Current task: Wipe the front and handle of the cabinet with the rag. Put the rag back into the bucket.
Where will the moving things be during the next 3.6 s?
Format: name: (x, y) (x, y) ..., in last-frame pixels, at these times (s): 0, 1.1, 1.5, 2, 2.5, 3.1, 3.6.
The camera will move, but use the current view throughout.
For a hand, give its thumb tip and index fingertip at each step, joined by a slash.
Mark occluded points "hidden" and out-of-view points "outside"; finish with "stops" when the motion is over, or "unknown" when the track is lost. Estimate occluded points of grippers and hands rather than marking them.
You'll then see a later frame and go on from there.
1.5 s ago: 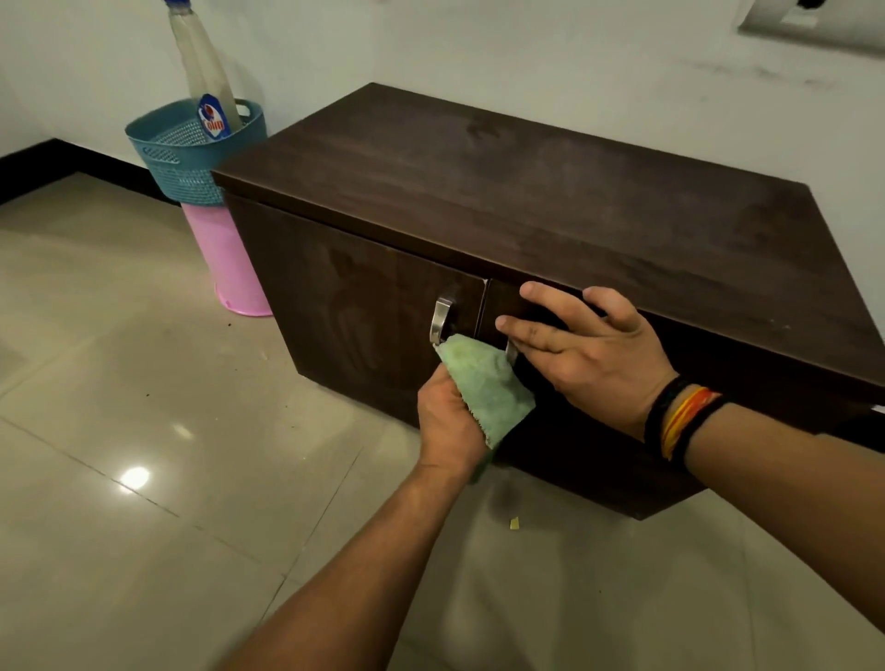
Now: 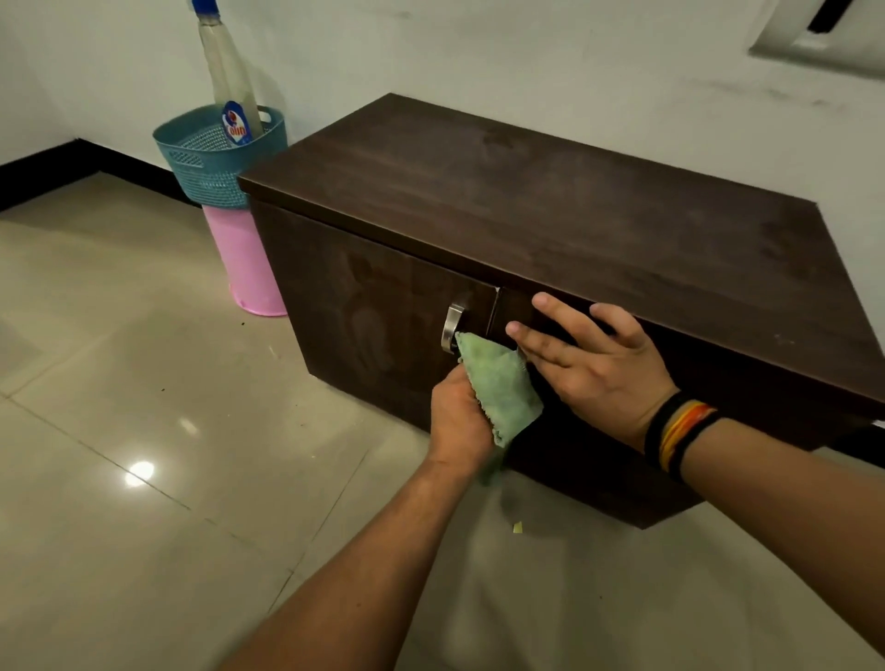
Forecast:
green cleaning rag: (499, 387) (504, 273) (671, 366) (452, 150) outside outside (150, 44)
left hand: (490, 383)/(504, 374) (600, 79)/(625, 86) outside (413, 35)/(462, 3) outside outside outside
right hand: (546, 343)/(524, 328) (562, 196)/(565, 235) outside/(620, 69) (526, 104)/(495, 91) outside outside outside

